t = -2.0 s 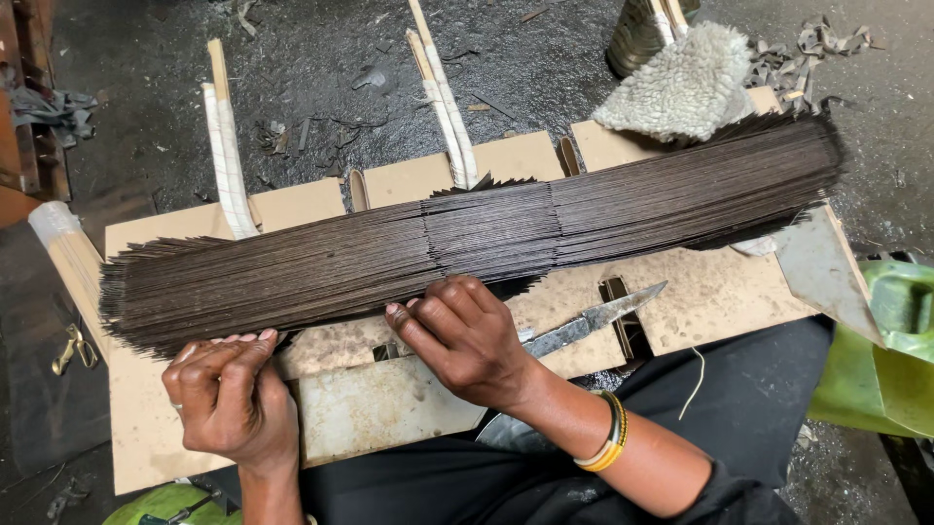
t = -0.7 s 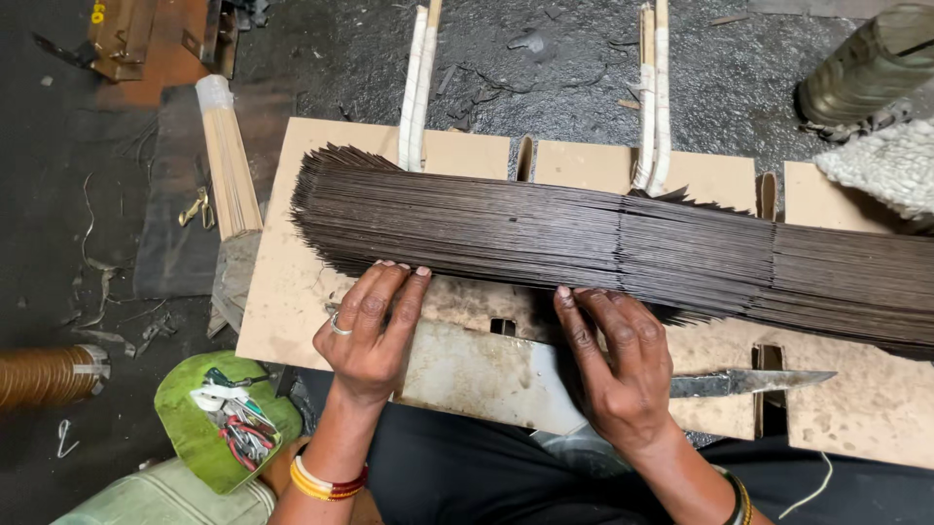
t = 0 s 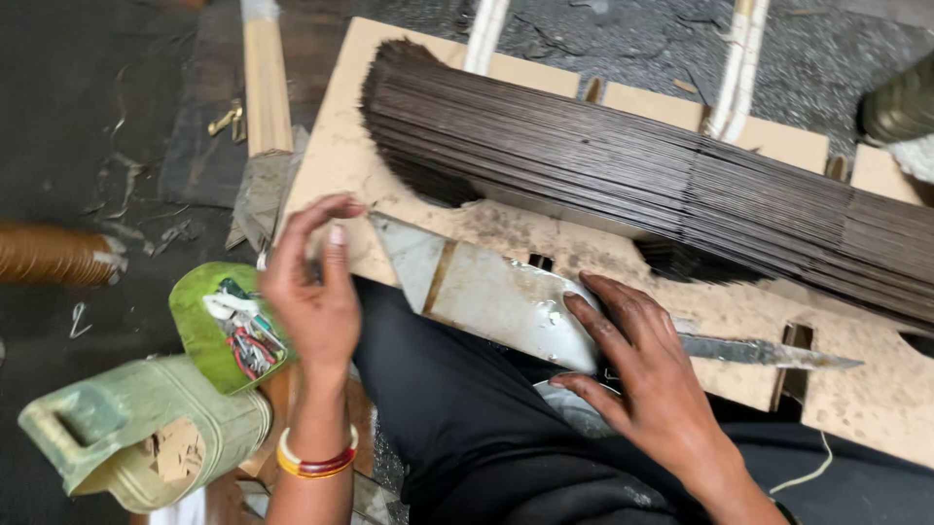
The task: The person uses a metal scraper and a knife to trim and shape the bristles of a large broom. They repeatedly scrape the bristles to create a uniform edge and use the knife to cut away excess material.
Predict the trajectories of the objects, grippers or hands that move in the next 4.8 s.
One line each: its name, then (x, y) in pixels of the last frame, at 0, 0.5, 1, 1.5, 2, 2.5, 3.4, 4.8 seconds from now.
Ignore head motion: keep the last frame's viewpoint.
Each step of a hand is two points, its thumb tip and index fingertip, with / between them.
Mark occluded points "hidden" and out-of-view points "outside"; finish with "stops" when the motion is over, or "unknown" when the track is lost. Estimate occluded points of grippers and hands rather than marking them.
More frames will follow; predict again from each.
tarnished angled metal sheet: (514, 309) (517, 294) (512, 296) (524, 275) (517, 303) (507, 316) (733, 373) (756, 94)
left hand: (340, 223)/(343, 194) (395, 281)/(397, 251) (389, 289)/(390, 259) (379, 288)/(379, 255) (408, 317)/(431, 290) (409, 343)/(430, 313) outside (557, 258)/(578, 220)
right hand: (560, 377)/(571, 297) (514, 364)/(519, 296) (505, 373)/(509, 300) (503, 360)/(509, 289) (508, 391)/(516, 323) (500, 406)/(505, 337) (799, 505)/outside (776, 227)/(816, 209)

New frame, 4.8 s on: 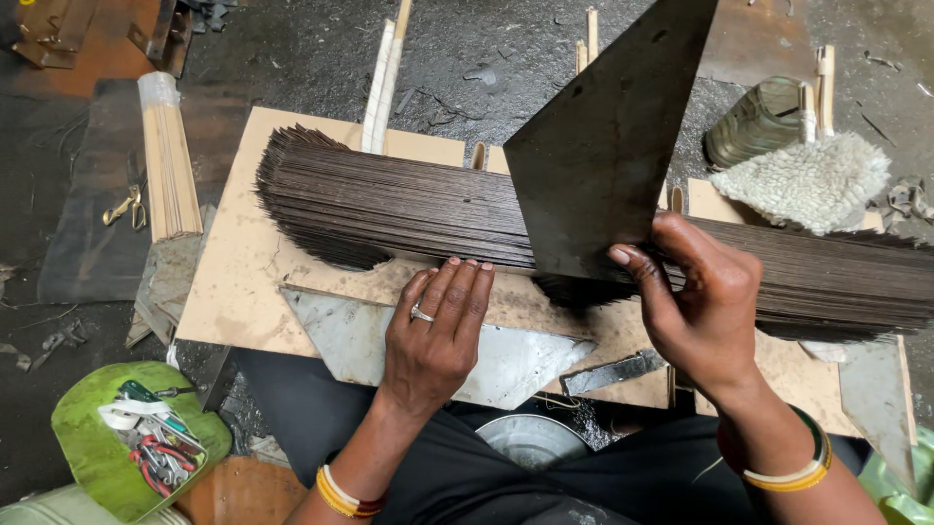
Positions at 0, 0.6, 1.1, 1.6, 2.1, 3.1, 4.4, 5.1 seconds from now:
tarnished angled metal sheet: (601, 153) (570, 163) (448, 261) (412, 264) hidden hidden hidden hidden
gray angled metal sheet: (489, 360) (489, 360) (489, 360) (489, 360) (489, 360) (489, 360) (496, 381) (508, 390)
left hand: (473, 298)/(484, 264) (469, 298)/(480, 266) (469, 319)/(476, 283) (333, 250)/(339, 233) (341, 245)/(343, 238) (363, 229)/(369, 218) (481, 439)/(496, 332) (492, 442)/(506, 342)
right hand: (626, 251)/(647, 235) (614, 253)/(626, 231) (537, 294)/(506, 251) (511, 284)/(492, 265) (517, 295)/(503, 262) (513, 267)/(506, 243) (590, 407)/(579, 373) (607, 413)/(591, 372)

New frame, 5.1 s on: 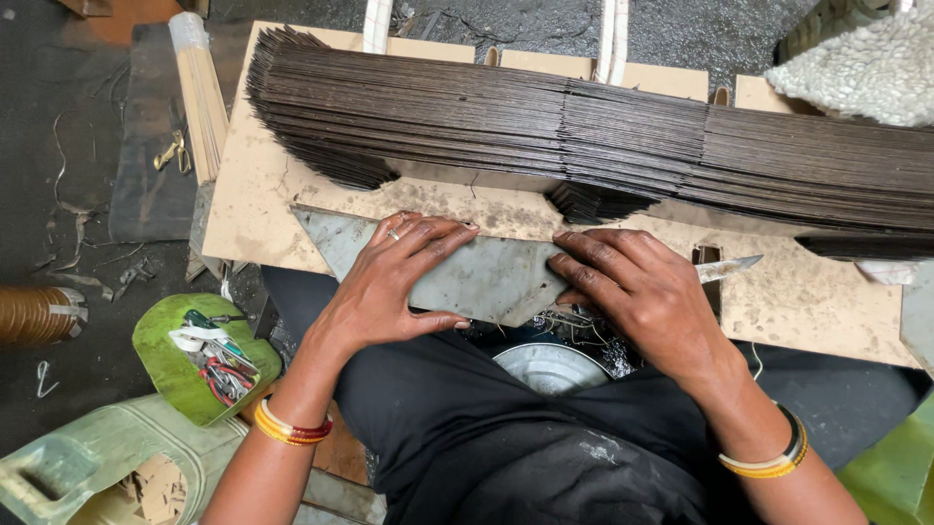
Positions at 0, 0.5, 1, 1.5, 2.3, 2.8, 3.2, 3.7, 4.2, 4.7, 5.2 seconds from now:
gray angled metal sheet: (479, 277) (343, 152) (510, 278) (454, 264) (311, 253) (330, 253) (339, 245) (337, 245) (394, 193) outside (479, 96)
knife with dark wrapped handle: (711, 271) (639, 285) (679, 303) (867, 258) (862, 226) (873, 236) (850, 229) (754, 191) (773, 253) (724, 307) (804, 235)
left hand: (464, 327)/(474, 227) (361, 282)/(292, 139) (482, 266)/(514, 231) (373, 249)/(409, 212) (282, 261)/(253, 228) (292, 258)/(263, 220) (291, 241)/(260, 207) (285, 241)/(254, 204) (325, 191)/(293, 135) (553, 42)/outside (430, 130)/(392, 78)
right hand: (572, 294)/(555, 250) (660, 306)/(653, 256) (730, 297)/(725, 272) (797, 169)/(827, 152) (690, 88)/(701, 79) (703, 85)/(713, 93) (649, 92)/(659, 94) (565, 88)/(566, 55) (658, 133)/(664, 119) (719, 211)/(722, 209) (730, 121)/(759, 106)

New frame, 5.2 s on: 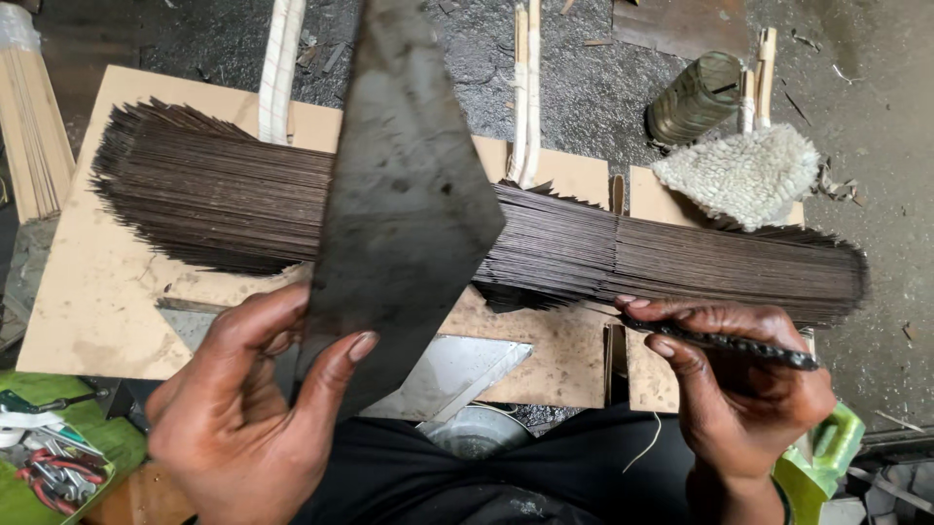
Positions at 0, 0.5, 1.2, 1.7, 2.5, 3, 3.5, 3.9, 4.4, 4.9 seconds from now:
gray angled metal sheet: (401, 226) (243, 261) (282, 260) (431, 175) (836, 195) (856, 333) (831, 358) (790, 340) (790, 331) hidden
knife with dark wrapped handle: (693, 335) (646, 305) (645, 349) (658, 351) (674, 367) (697, 382) (921, 457) outside outside outside
left hand: (355, 337)/(306, 284) (230, 364)/(168, 325) (260, 355)/(220, 312) (386, 289)/(339, 238) (709, 237)/(741, 187) (756, 331)/(812, 306) (731, 350)/(802, 342) (731, 338)/(783, 328) (737, 332)/(772, 321) (759, 342)/(784, 326)
right hand: (667, 332)/(692, 325) (601, 301)/(615, 291) (631, 338)/(644, 336) (668, 348)/(686, 347) (751, 354)/(687, 353) (684, 365)/(693, 356) outside outside outside outside

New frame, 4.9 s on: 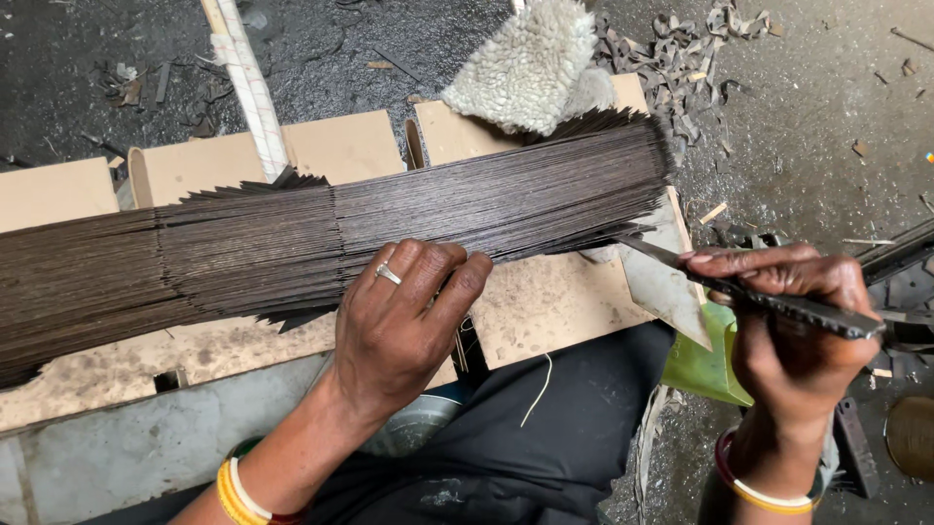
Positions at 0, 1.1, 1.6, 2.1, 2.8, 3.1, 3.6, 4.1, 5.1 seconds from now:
knife with dark wrapped handle: (737, 289) (758, 268) (736, 296) (824, 242) (578, 284) (512, 296) stops
left hand: (468, 279)/(478, 254) (518, 264)/(528, 243) (516, 264)/(534, 248) (522, 302)/(521, 291) (502, 311)/(491, 305) (494, 303)/(484, 305) (485, 291)/(476, 296) (485, 287)/(471, 298) (428, 351)/(436, 318)
right hand: (742, 284)/(767, 282) (760, 265)/(782, 259) (752, 296)/(774, 296) (817, 274)/(844, 262) (564, 314)/(552, 299) (606, 250)/(604, 250) (592, 236)/(605, 253) (591, 233)/(603, 247) (600, 241)/(592, 237)

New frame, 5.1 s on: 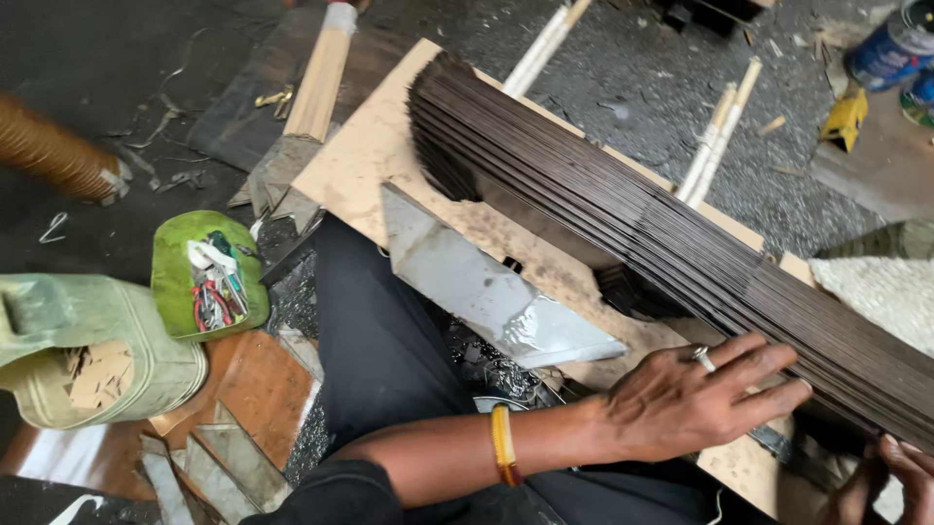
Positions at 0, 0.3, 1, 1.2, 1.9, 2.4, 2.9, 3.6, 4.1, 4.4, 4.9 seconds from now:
gray angled metal sheet: (489, 296) (489, 296) (449, 267) (470, 267) (752, 479) (868, 440) (859, 433) hidden hidden hidden hidden
left hand: (735, 400)/(782, 386) (415, 240)/(436, 214) (378, 236)/(381, 196) (375, 236)/(379, 194) (709, 460)/(733, 418) (697, 401)/(742, 379) (711, 400)/(757, 378) (642, 344)/(680, 324) (705, 352)/(731, 336) (693, 350)/(715, 337) (703, 345)/(705, 338)
right hand: (873, 468)/(872, 458) (538, 385)/(569, 326) (449, 317)/(476, 261) (462, 328)/(495, 268) outside/(862, 515) outside outside (837, 429)/(838, 391) (831, 433)/(825, 397) (812, 444)/(815, 397) (801, 415)/(807, 390)

